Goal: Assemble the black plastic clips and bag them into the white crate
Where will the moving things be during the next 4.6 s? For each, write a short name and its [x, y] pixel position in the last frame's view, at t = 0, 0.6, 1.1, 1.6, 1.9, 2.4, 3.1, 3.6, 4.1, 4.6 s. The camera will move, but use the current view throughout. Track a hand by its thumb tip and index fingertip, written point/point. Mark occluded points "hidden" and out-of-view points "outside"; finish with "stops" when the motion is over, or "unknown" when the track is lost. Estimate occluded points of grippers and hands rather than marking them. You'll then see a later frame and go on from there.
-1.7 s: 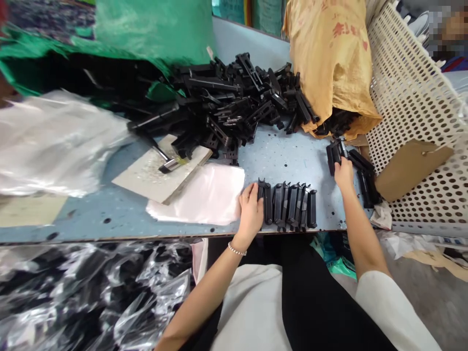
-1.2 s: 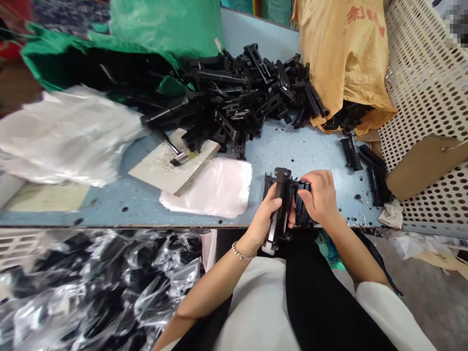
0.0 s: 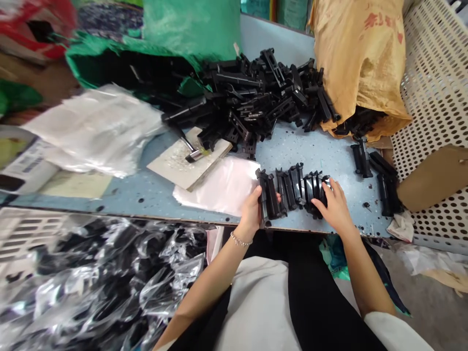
black plastic clip pair: [269, 195] [263, 195] [240, 206] [241, 202] [227, 207] [231, 217] [167, 227] outside hidden hidden
black plastic clip pair: [285, 190] [285, 190] [285, 190] [285, 190] [285, 190] [285, 190] [285, 190] [276, 195] [285, 196] [253, 163]
small clear plastic bag: hidden hidden [237, 193] [234, 188] [230, 192] [247, 192] [221, 198] outside hidden hidden
small clear plastic bag: hidden hidden hidden hidden hidden hidden hidden [223, 187] [232, 179] [237, 190]
left hand: [264, 185]/[273, 187] [240, 186]/[240, 192] [234, 186]/[236, 188] [226, 192]/[231, 170] [232, 209]/[243, 189] [243, 218]/[252, 203] [218, 251]/[223, 237] [63, 272]/[29, 291] [246, 188]/[247, 192] [235, 191]/[232, 194]
right hand: [311, 200]/[317, 185] [281, 209]/[276, 208] [275, 206]/[256, 222] [270, 200]/[252, 215] [267, 202]/[248, 220] [272, 208]/[260, 225] [229, 282]/[225, 243] [283, 212]/[284, 196] [288, 210]/[290, 200] [261, 177]/[259, 177]

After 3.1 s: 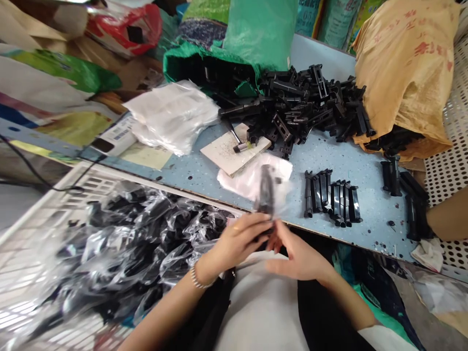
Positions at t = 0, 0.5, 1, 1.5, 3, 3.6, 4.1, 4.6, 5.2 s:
black plastic clip pair: [265, 195] [82, 236] hidden hidden hidden hidden hidden hidden hidden
black plastic clip pair: [312, 192] [304, 196] [315, 198] [294, 163] hidden hidden hidden hidden hidden
black plastic clip pair: [325, 190] [325, 190] [325, 190] [325, 190] [295, 193] [306, 194] [298, 203] [293, 196] [296, 195]
small clear plastic bag: [266, 188] [86, 236] hidden hidden hidden hidden hidden hidden hidden
small clear plastic bag: hidden [258, 180] [267, 175] [271, 185] hidden hidden hidden hidden hidden
small clear plastic bag: hidden hidden hidden hidden [261, 181] [269, 178] [269, 180] [266, 178] [271, 178]
left hand: [257, 234]/[265, 222] [131, 224]/[107, 234] [279, 185]/[278, 189] [271, 185]/[267, 188] [170, 194]/[165, 190] [269, 187]/[267, 191] [262, 184]/[261, 189] [263, 186]/[263, 191] [270, 183]/[272, 178]
right hand: [267, 263]/[262, 229] [309, 214]/[311, 198] [316, 212]/[317, 203] [298, 176]/[294, 177] [300, 200]/[291, 185] [307, 209]/[311, 196] [303, 206]/[291, 210] [299, 199]/[282, 204] [303, 199]/[291, 205]

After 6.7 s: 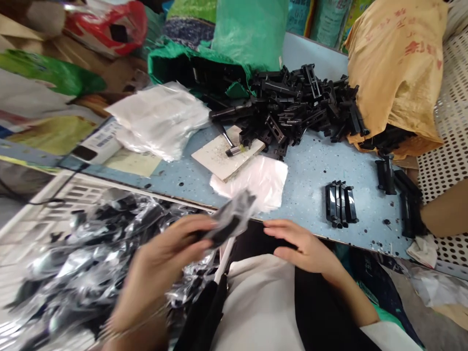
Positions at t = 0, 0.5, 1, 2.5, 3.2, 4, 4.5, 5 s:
black plastic clip pair: [333, 203] [337, 195] [304, 209] [291, 203] [271, 190] hidden hidden hidden
black plastic clip pair: [349, 205] [349, 205] [349, 205] [349, 205] [349, 205] [341, 203] [298, 196] [285, 194]
small clear plastic bag: [256, 182] [256, 182] [262, 179] [264, 184] [271, 188] hidden hidden hidden
small clear plastic bag: hidden hidden hidden hidden hidden [259, 181] [268, 185] [281, 189]
left hand: [206, 238]/[212, 227] [165, 209]/[161, 210] [267, 190]/[268, 195] [254, 192]/[266, 176] [272, 227]/[289, 206] [233, 193]/[232, 189] [267, 183]/[265, 187] [278, 217]/[299, 204]
right hand: [283, 248]/[270, 224] [320, 197]/[309, 189] [299, 220]/[298, 208] [301, 204]/[283, 210] [275, 215]/[273, 206] [336, 216]/[343, 210] [308, 207]/[295, 210] [295, 202]/[287, 210]

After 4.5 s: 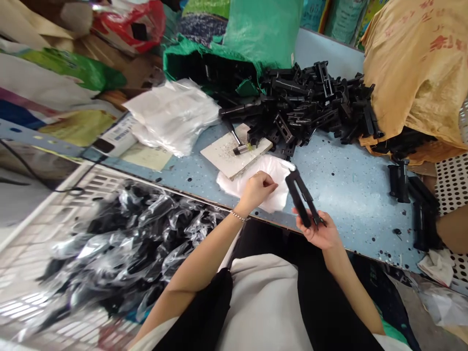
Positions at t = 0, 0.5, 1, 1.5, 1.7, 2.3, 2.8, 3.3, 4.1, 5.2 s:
black plastic clip pair: [303, 199] [290, 197] [182, 233] hidden hidden hidden hidden hidden hidden hidden
small clear plastic bag: [273, 185] [286, 191] [188, 231] hidden hidden hidden hidden hidden hidden hidden
black plastic clip pair: hidden hidden hidden hidden hidden [302, 143] [345, 221] [350, 219] [320, 201] [347, 199]
black plastic clip pair: hidden hidden hidden hidden hidden [407, 183] [407, 183] [407, 183] [407, 183] [315, 197]
left hand: [272, 184]/[270, 187] [282, 220]/[304, 208] [198, 238]/[210, 225] [164, 212]/[159, 203] unknown
right hand: [313, 211]/[299, 213] [300, 205]/[291, 213] [284, 231]/[280, 220] [294, 226]/[293, 219] [301, 216]/[299, 212] [334, 202]/[326, 198] [344, 199]/[341, 185] [349, 215]/[341, 210] [332, 207]/[334, 212] [325, 216]/[316, 213]

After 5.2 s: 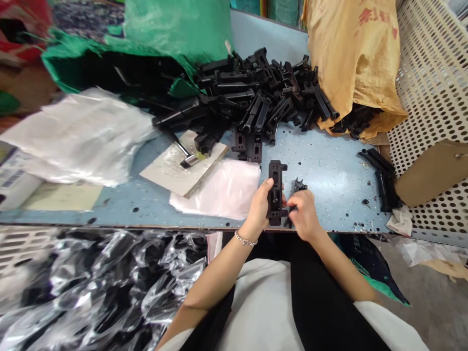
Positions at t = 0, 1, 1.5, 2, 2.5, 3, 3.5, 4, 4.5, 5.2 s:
black plastic clip pair: [276, 193] hidden hidden [313, 204] stops
black plastic clip pair: [376, 161] [311, 182] [287, 209] [280, 198] [292, 202] [299, 204] stops
black plastic clip pair: hidden hidden hidden [254, 147] [257, 149] [272, 190] [271, 202] [281, 204] [284, 204] [289, 202]
black plastic clip pair: hidden hidden hidden hidden hidden hidden [285, 142] [290, 139] [282, 189] [269, 206]
left hand: [273, 176]/[284, 184] [325, 202]/[307, 167] [290, 197]/[294, 195] [282, 187]/[273, 183] [286, 192]/[284, 180] [274, 182]/[279, 173] [275, 189]/[265, 175] [280, 196]/[271, 182] [281, 181]/[289, 174] [271, 187]/[275, 185]
right hand: [291, 209]/[285, 206] [325, 187]/[324, 168] [305, 181]/[300, 187] [286, 225]/[287, 220] [252, 139]/[263, 145] [305, 178]/[298, 178] [285, 213]/[285, 209] [286, 148]/[296, 134] [299, 188]/[293, 183] [272, 234]/[278, 228]

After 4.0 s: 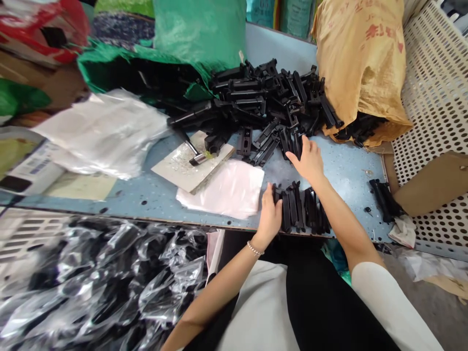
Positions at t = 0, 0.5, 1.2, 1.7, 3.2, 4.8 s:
black plastic clip pair: [294, 144] [284, 191] [270, 206] [277, 204] [248, 207] hidden
left hand: [281, 199]/[274, 185] [283, 184]/[292, 177] [273, 189]/[278, 188] [279, 193]/[271, 182] [228, 195]/[240, 179] unknown
right hand: [290, 153]/[300, 140] [301, 192]/[295, 187] [272, 235]/[278, 230] [304, 159]/[301, 162] [268, 207]/[252, 220] [279, 224]/[280, 204]

